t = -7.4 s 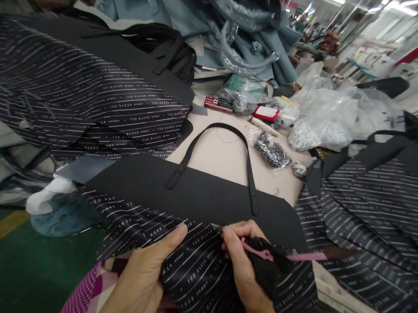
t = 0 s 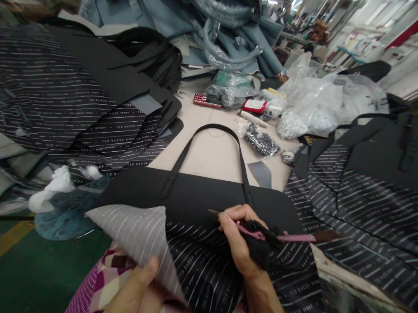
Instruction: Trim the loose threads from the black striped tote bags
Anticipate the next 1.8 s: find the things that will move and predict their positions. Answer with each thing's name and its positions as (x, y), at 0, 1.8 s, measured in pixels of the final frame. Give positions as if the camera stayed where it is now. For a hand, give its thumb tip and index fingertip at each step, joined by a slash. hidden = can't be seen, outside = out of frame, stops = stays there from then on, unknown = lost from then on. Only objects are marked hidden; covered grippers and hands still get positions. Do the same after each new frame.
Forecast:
thread snips with pink and black handle: (256, 237) (253, 256)
right hand: (224, 214)/(225, 228) (224, 228)/(223, 242)

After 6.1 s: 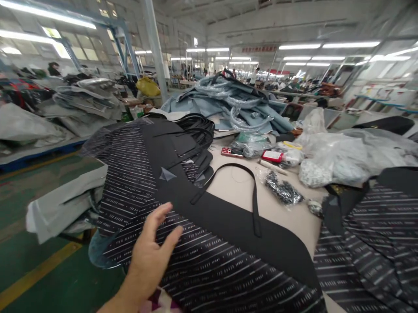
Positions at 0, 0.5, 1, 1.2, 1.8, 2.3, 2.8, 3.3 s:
black striped tote bag panel: (219, 248) (207, 246) (220, 264) (222, 262) stops
thread snips with pink and black handle: hidden hidden (282, 280) (282, 281) (288, 294) (284, 294) (288, 295) (291, 298)
left hand: (180, 229)/(176, 214) (152, 262)/(148, 257) (183, 273)/(185, 277) (198, 269)/(192, 257) (208, 265)/(208, 258) (208, 267)/(211, 261) (208, 267)/(211, 259) (215, 280)/(205, 258)

